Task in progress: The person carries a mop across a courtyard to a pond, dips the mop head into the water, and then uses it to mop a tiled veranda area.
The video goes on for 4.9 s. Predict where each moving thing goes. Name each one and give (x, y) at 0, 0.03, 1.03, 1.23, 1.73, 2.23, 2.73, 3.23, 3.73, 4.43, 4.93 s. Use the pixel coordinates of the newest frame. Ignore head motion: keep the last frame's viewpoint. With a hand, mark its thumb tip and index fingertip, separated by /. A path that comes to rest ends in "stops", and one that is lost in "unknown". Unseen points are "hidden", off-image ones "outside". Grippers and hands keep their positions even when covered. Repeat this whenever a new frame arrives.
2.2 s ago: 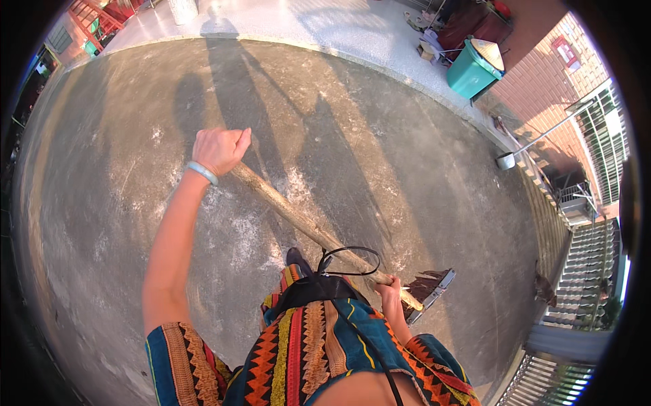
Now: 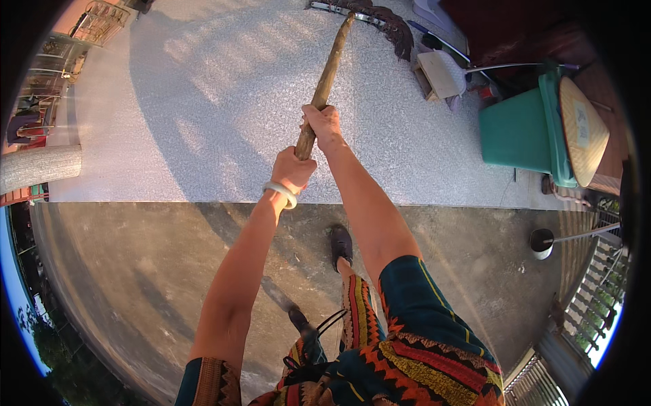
wooden-handled string mop: (328, 77) (322, 73) (299, 236) (341, 229) (398, 223) (238, 201) (149, 160) (181, 26) outside outside outside
left hand: (306, 166)/(298, 168) (316, 145)/(309, 148) (191, 379)/(185, 373) (194, 347)/(191, 339) (284, 290)/(285, 274) (152, 346)/(149, 339) (114, 318)/(113, 313) (94, 140)/(97, 140) (129, 3)/(133, 8) outside outside
right hand: (296, 111)/(300, 117) (301, 104)/(306, 111) (253, 279)/(255, 286) (301, 250)/(296, 258) (411, 201)/(408, 204) (232, 225)/(232, 231) (149, 195)/(152, 203) (170, 59)/(175, 62) outside outside outside

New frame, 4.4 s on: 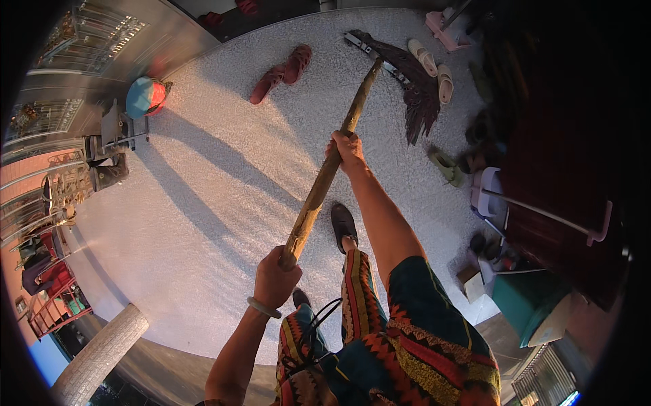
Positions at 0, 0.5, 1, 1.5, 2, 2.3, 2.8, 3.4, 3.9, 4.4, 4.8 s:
wooden-handled string mop: (352, 117) (353, 118) (303, 205) (396, 138) (332, 103) (246, 90) (220, 186) (228, 92) (240, 71) (230, 121) (208, 177)
left hand: (296, 267)/(291, 254) (317, 227)/(313, 214) (210, 344)/(211, 335) (289, 222)/(289, 204) (229, 233)/(227, 213) (206, 235)/(198, 220) (230, 337)/(219, 323) (245, 267)/(233, 254) (243, 134)/(238, 129) (240, 250)/(234, 241) (240, 336)/(235, 329)
right hand: (331, 133)/(333, 137) (345, 125)/(346, 130) (257, 249)/(263, 250) (376, 141)/(377, 146) (323, 114)/(325, 117) (248, 103)/(251, 104) (224, 217)/(227, 223) (226, 137)/(233, 135) (242, 54)/(245, 57) (233, 143)/(240, 143) (207, 230)/(215, 227)

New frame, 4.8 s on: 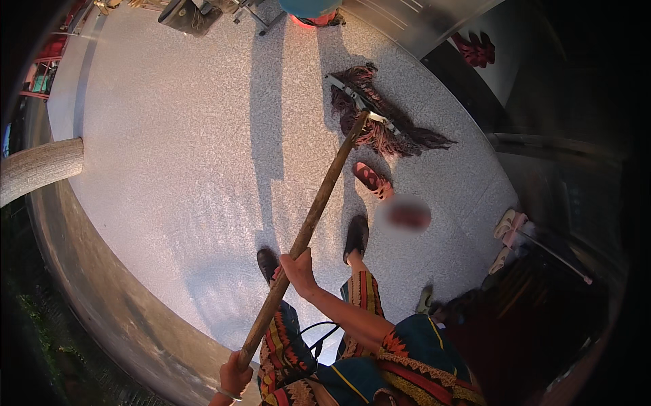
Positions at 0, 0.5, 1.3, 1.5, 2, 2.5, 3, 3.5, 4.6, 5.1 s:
wooden-handled string mop: (322, 198) (319, 137) (228, 281) (242, 277) (349, 265) (316, 284) (176, 286) (211, 298) (128, 267) (156, 309)
left hand: (248, 365)/(243, 354) (279, 290)/(272, 275) outside/(177, 401) (171, 395)/(166, 388) (221, 338)/(223, 329) (202, 329)/(205, 318) (88, 348)/(86, 343) (101, 314)/(102, 308) (41, 241)/(44, 239) (78, 261)/(81, 262)
right hand: (282, 253)/(289, 254) (311, 143)/(312, 150) (198, 327)/(207, 324) (206, 318)/(215, 315) (322, 269)/(323, 270) (304, 273)/(302, 278) (145, 295)/(146, 296) (196, 293)/(196, 293) (109, 256)/(105, 256) (148, 296)/(147, 292)

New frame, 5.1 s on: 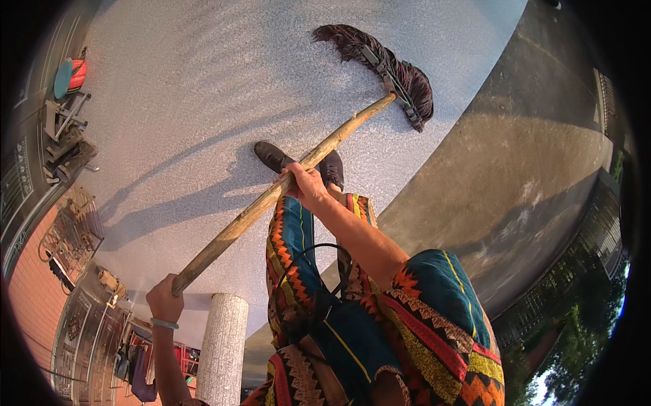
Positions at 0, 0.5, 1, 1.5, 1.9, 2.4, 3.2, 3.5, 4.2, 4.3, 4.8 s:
wooden-handled string mop: (317, 154) (401, 138) (199, 188) (184, 263) (142, 228) (77, 175) (127, 203) (79, 144) (84, 188) (95, 214) (145, 282)
left hand: (176, 286)/(176, 279) (322, 231)/(317, 218) (195, 324)/(188, 317) (247, 382)/(240, 376) (214, 344)/(210, 339) (127, 249)/(127, 247) (184, 324)/(181, 321) (117, 225)/(116, 220) (127, 267)/(127, 261) (142, 295)/(141, 289) (216, 367)/(208, 363)
right hand: (289, 166)/(287, 171) (410, 110)/(407, 114) (207, 187)/(209, 194) (195, 303)/(202, 303) (156, 256)/(160, 255) (94, 168)/(96, 169) (135, 238)/(139, 234) (94, 142)/(97, 142) (100, 172)/(102, 170) (114, 204)/(116, 205) (165, 302)/(166, 302)

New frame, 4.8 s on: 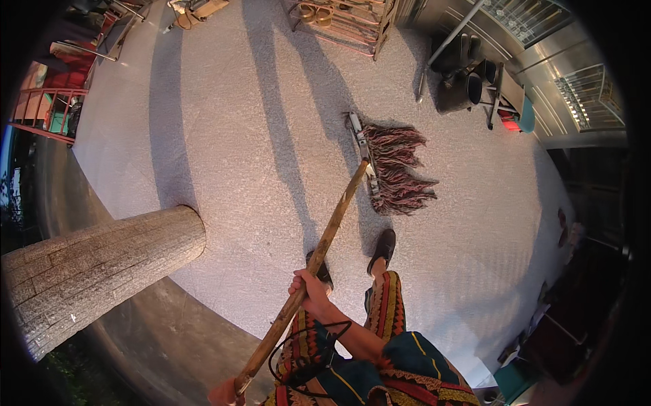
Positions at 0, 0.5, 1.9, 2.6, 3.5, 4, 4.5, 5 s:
wooden-handled string mop: (330, 233) (378, 107) (324, 232) (400, 331) (285, 255) (320, 343) (296, 309) (257, 249)
left hand: (241, 391)/(239, 381) (307, 261)/(303, 239) (144, 211)/(151, 204) (341, 289)/(347, 283) (204, 135)/(214, 132) (284, 307)/(290, 304) (226, 238)/(235, 236) (162, 126)/(178, 128)
right hand: (297, 272)/(301, 277) (362, 123)/(369, 130) (278, 215)/(275, 220) (392, 319)/(389, 318) (274, 225)/(271, 222) (328, 338)/(326, 335) (293, 291)/(292, 289) (252, 219)/(249, 219)

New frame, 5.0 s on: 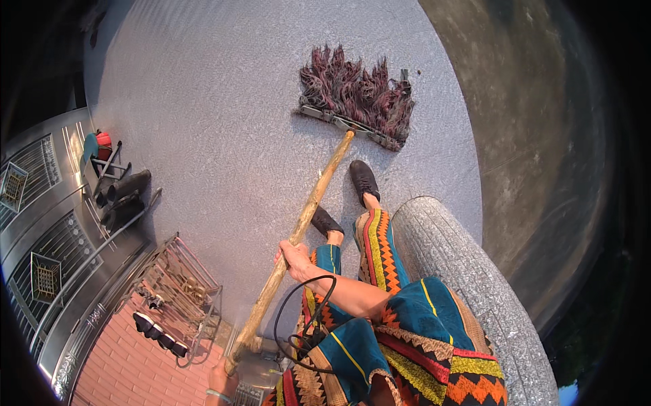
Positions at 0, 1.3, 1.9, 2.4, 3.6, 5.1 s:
wooden-handled string mop: (309, 208) (308, 249) (309, 271) (364, 285) (295, 357) (373, 351)
left hand: (233, 370)/(230, 360) (257, 370)/(252, 361) (246, 374)/(243, 366) (331, 348)/(327, 341) (352, 387)/(352, 385) (434, 401)/(431, 400)
right hand: (279, 243)/(280, 246) (291, 264)/(291, 269) (292, 276)/(293, 279) (374, 241)/(378, 244) (307, 355)/(310, 353) (387, 368)/(390, 366)

